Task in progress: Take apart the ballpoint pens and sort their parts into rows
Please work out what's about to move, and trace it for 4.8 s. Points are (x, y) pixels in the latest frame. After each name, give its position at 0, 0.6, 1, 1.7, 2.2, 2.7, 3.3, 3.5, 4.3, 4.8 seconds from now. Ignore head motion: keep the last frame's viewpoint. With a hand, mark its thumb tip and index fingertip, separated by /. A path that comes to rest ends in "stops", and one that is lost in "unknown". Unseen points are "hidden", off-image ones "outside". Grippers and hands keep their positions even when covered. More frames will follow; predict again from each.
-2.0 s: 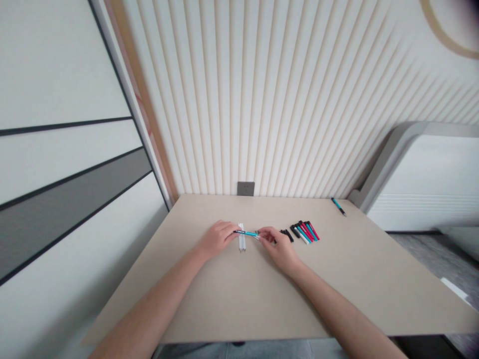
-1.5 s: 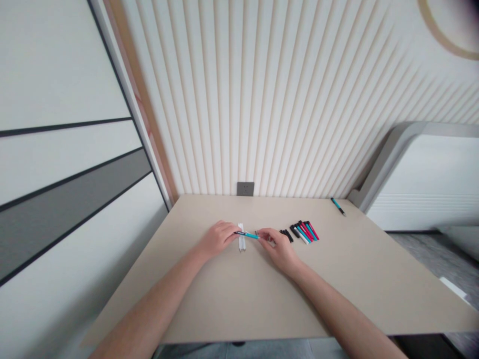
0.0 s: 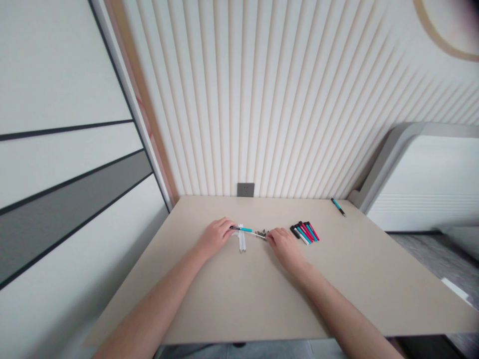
white ink refill: (259, 236) (261, 238) (260, 233) (259, 234) (258, 225) (258, 226) (259, 225) (258, 226) (259, 227) (260, 230)
right hand: (269, 237)/(268, 241) (268, 237)/(266, 241) (264, 239)/(261, 233) (265, 238)/(261, 235) (276, 234)/(275, 232) (277, 234)/(273, 231) (270, 240)/(268, 243) (268, 242)/(267, 245) (272, 233)/(270, 236) (274, 231)/(272, 233)

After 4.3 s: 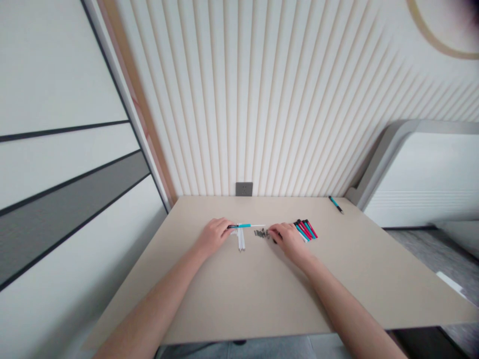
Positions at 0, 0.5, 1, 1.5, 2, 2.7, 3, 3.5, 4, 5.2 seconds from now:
turquoise pen barrel: (241, 225) (242, 227) (245, 231) (243, 226) (243, 226) (242, 225) (242, 225) (249, 234) stops
black pen grip: hidden hidden hidden hidden (276, 231) (275, 224) (275, 224) (265, 232) stops
left hand: (234, 230)/(235, 228) (235, 231)/(236, 229) (237, 234)/(237, 232) (234, 230)/(236, 228) (235, 231)/(236, 228) (234, 230)/(235, 227) (234, 230)/(236, 227) (241, 238)/(241, 236) stops
right hand: (270, 232)/(269, 235) (272, 229)/(271, 231) (267, 234)/(264, 227) (274, 234)/(273, 232) (273, 233)/(273, 234) (274, 227)/(270, 225) (275, 227)/(271, 225) (265, 236)/(262, 229) (266, 233)/(261, 228) (269, 230)/(268, 238)

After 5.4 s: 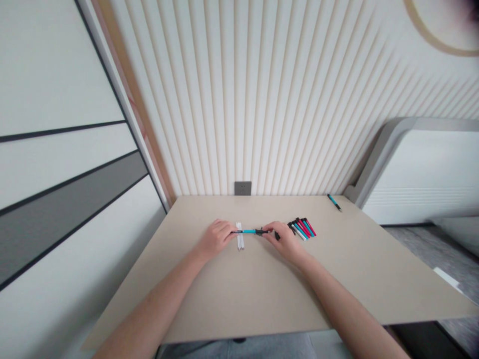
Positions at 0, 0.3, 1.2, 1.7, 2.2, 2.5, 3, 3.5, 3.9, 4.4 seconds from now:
black pen grip: (261, 231) (262, 233) (260, 233) (255, 223) stops
right hand: (264, 234)/(263, 232) (267, 230)/(265, 234) (264, 232)/(264, 239) (279, 223)/(276, 226) (269, 235)/(269, 236) (269, 236)/(270, 237) (272, 228)/(272, 229) (276, 225)/(273, 225) (275, 225)/(271, 221) (264, 246)/(262, 244)

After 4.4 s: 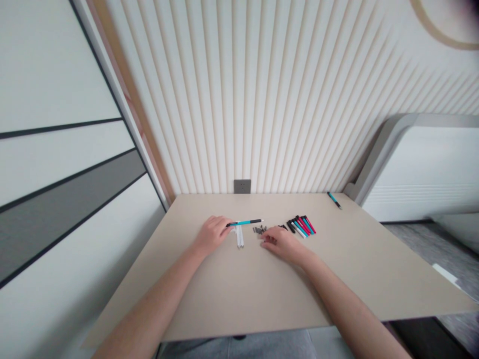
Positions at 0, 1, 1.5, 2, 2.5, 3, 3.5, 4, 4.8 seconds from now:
turquoise pen barrel: (241, 223) (247, 231) (248, 230) (248, 232) (249, 234) (238, 220) (240, 223) (243, 228) (244, 228)
black pen grip: (255, 221) (260, 231) (262, 230) (262, 232) (261, 234) (251, 216) (254, 221) (258, 227) (258, 227)
silver pen tip: hidden (264, 245) (264, 245) (264, 245) (264, 245) (266, 234) (267, 224) stops
left hand: (233, 228)/(234, 225) (238, 234)/(237, 233) (238, 234)/(236, 233) (238, 236)/(236, 234) (238, 234)/(237, 235) (230, 226)/(227, 225) (232, 229)/(229, 228) (235, 232)/(232, 231) (235, 232)/(233, 231)
right hand: (264, 244)/(262, 242) (264, 233)/(262, 233) (265, 233)/(262, 233) (264, 235)/(260, 230) (265, 236)/(263, 240) (262, 246)/(264, 242) (269, 228)/(267, 228) stops

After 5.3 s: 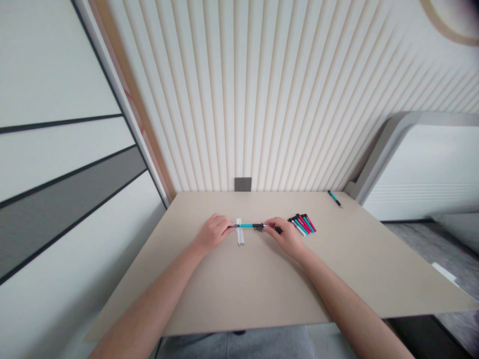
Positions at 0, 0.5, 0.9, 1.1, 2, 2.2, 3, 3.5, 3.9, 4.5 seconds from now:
turquoise pen barrel: (244, 226) (245, 228) (245, 228) (246, 229) (251, 224) (250, 226) (251, 222) (253, 222) (289, 195) (339, 197)
black pen grip: (258, 225) (259, 229) (259, 228) (260, 230) (264, 226) (264, 227) (265, 224) (267, 222) (303, 203) (346, 202)
left hand: (235, 230)/(233, 229) (236, 231)/(235, 230) (236, 231)/(234, 229) (237, 232)/(235, 231) (234, 228)/(234, 226) (234, 229)/(235, 227) (234, 225)/(234, 221) (229, 221)/(229, 221) (223, 219)/(224, 220) (227, 221)/(227, 223)
right hand: (266, 228)/(265, 227) (267, 226)/(270, 243) (266, 228)/(266, 235) (267, 227)/(268, 238) (266, 227)/(264, 227) (267, 228)/(265, 228) (266, 226)/(264, 226) (269, 225)/(265, 223) (301, 204)/(300, 203) (349, 205)/(350, 206)

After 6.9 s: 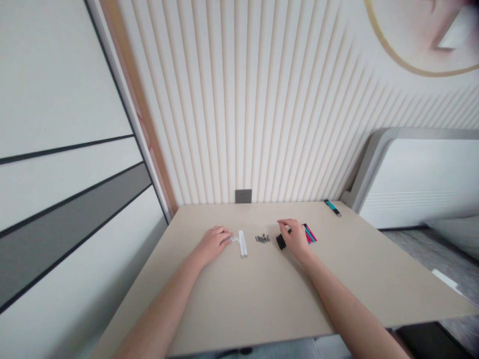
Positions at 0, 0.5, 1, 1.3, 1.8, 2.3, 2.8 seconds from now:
right hand: (283, 225)/(278, 224) (269, 237)/(265, 236) (267, 239)/(263, 238) (278, 228)/(274, 228) (281, 232)/(279, 230) (277, 236)/(277, 238) (277, 233)/(276, 236)

